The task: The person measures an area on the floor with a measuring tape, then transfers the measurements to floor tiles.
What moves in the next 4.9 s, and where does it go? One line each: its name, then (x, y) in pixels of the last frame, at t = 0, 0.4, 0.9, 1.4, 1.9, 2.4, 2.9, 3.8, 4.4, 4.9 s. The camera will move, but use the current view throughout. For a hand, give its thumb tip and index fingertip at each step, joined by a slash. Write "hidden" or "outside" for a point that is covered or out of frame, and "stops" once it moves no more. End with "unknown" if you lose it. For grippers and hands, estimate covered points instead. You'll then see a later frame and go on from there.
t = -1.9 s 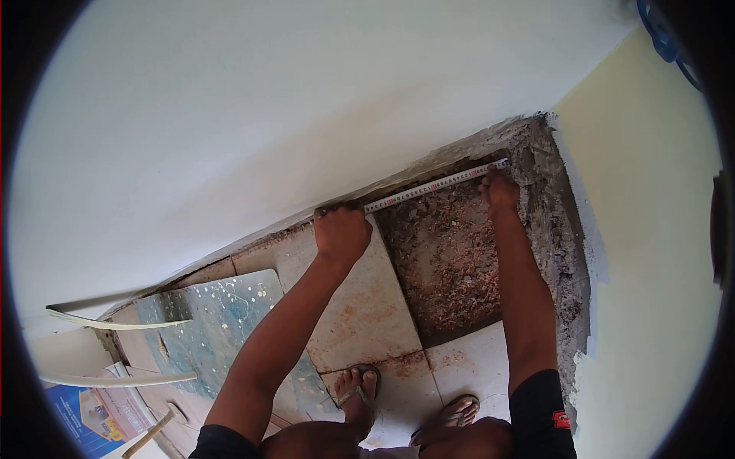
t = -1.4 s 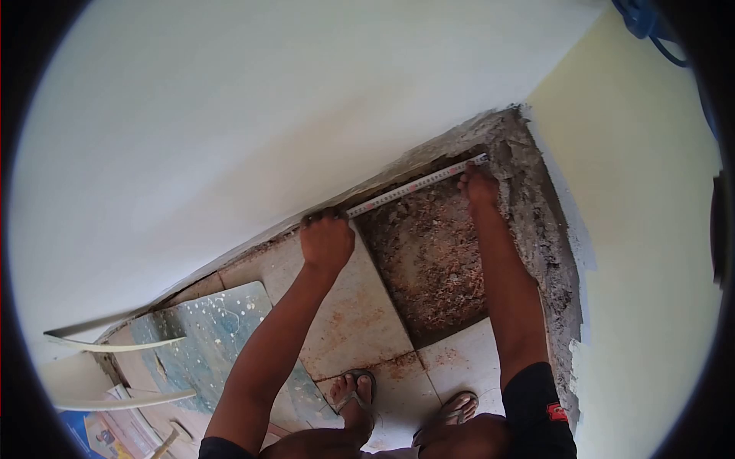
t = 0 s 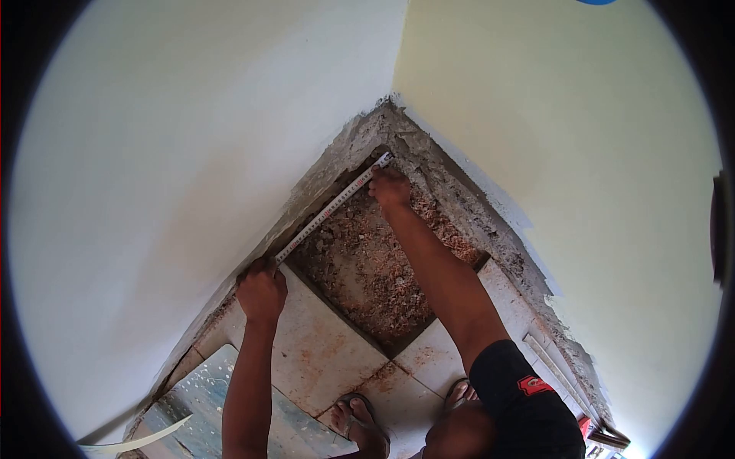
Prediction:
red tape measure: (328, 211) (329, 210) (327, 212) (321, 216) (321, 216) (322, 214) (338, 383) hidden hidden hidden
left hand: (275, 273)/(272, 265) (277, 273)/(275, 263) (277, 275)/(274, 265) (273, 274)/(271, 268) (275, 275)/(270, 268) (274, 275)/(270, 268) (317, 406)/(321, 398) unknown
right hand: (373, 166)/(370, 175) (373, 166)/(371, 175) (374, 164)/(371, 174) (375, 167)/(372, 171) (375, 167)/(374, 173) (373, 167)/(371, 173) (434, 259)/(439, 278) unknown

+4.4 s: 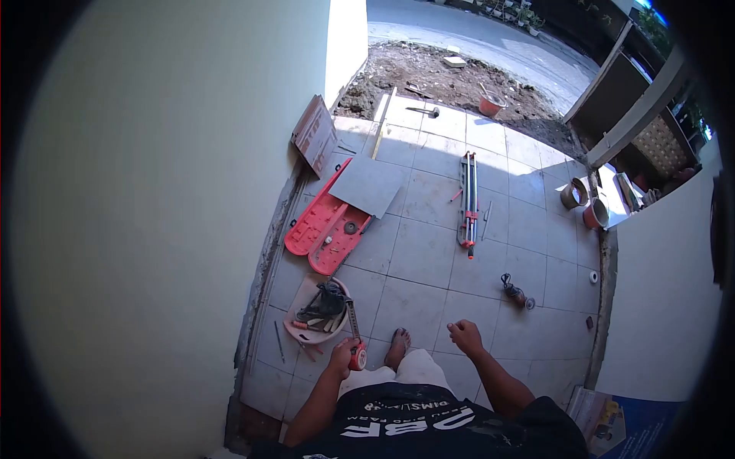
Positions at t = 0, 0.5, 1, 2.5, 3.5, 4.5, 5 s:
red tape measure: (357, 355) (401, 254) (383, 169) (395, 177) (388, 191) (407, 199) (403, 202)
gray square floor tile: (317, 137) (317, 137) (317, 137) (338, 147) (418, 140) (440, 191) (434, 198)
left hand: (357, 339)/(360, 339) (402, 239)/(404, 242) (378, 162)/(380, 164) (390, 176)/(392, 176) (379, 190)/(381, 189) (409, 193)/(410, 194) (405, 196)/(407, 198)
right hand: (449, 325)/(453, 331) (463, 262)/(463, 270) (443, 171)/(445, 176) (335, 121)/(341, 116) (424, 126)/(428, 128) (451, 192)/(454, 193) (445, 204)/(446, 204)

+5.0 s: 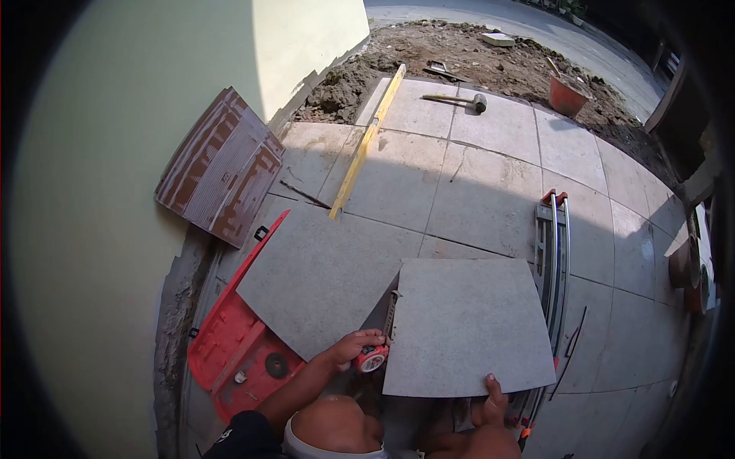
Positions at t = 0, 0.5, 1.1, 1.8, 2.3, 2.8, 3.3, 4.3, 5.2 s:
red tape measure: (372, 358) (368, 354) (360, 335) (388, 326) (436, 300) (448, 282) (455, 281) (460, 277) (450, 267)
gray square floor tile: (467, 327) (457, 331) stops
left hand: (383, 339)/(388, 343) (380, 341)/(382, 344) (359, 321)/(363, 322) (393, 321)/(391, 325) (430, 302)/(420, 305) (425, 282)/(415, 280) (420, 279)/(405, 264) (412, 271)/(404, 265) (401, 255)/(397, 254)
right hand: (489, 377)/(493, 361) (462, 392)/(456, 385) (458, 392)/(432, 402) (439, 379)/(441, 369) (484, 304)/(483, 296) (498, 289)/(494, 279) (512, 286)/(514, 276) (530, 284)/(531, 276) (515, 283)/(516, 276)

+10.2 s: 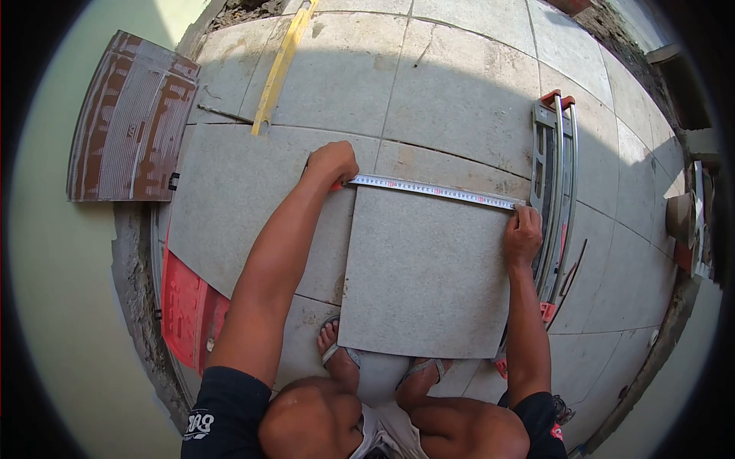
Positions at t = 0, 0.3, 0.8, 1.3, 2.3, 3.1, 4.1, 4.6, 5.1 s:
red tape measure: (420, 189) (421, 189) (420, 186) (427, 189) (427, 185) (385, 362) (388, 356) (382, 364) (385, 363)
left hand: (339, 173)/(339, 171) (343, 173)/(341, 171) (341, 174)/(340, 171) (341, 174)/(339, 169) (345, 170)/(339, 171) (325, 340)/(322, 339) (328, 343)/(324, 344) stops
right hand: (519, 215)/(518, 207) (519, 215)/(518, 205) (520, 213)/(518, 203) (520, 216)/(518, 207) (523, 205)/(522, 203) (439, 437)/(431, 429) unknown

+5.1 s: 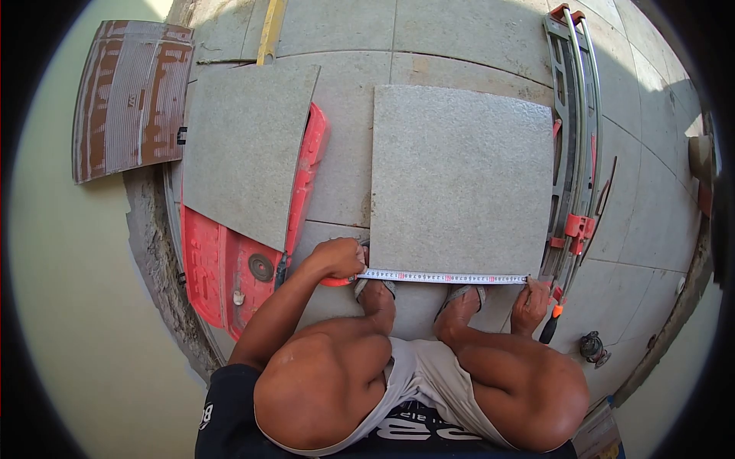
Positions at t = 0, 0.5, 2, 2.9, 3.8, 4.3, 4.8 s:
red tape measure: (425, 278) (437, 278) (428, 276) (438, 281) (230, 186) (232, 198) (232, 198)
gray square floor tile: (459, 181) (459, 181) (459, 181) (459, 181) (459, 181) (465, 180) (475, 169)
left hand: (361, 272)/(356, 269) (362, 271)/(355, 269) (361, 271)/(355, 268) (358, 283)/(360, 283) (232, 181)/(222, 168) (381, 207)/(372, 204) (384, 175)/(376, 194)
right hand: (484, 388)/(473, 365) (516, 314)/(514, 302) (507, 356)/(500, 351) (548, 282)/(549, 275) (508, 285)/(503, 288) (520, 270)/(512, 274) (520, 271)/(517, 273)

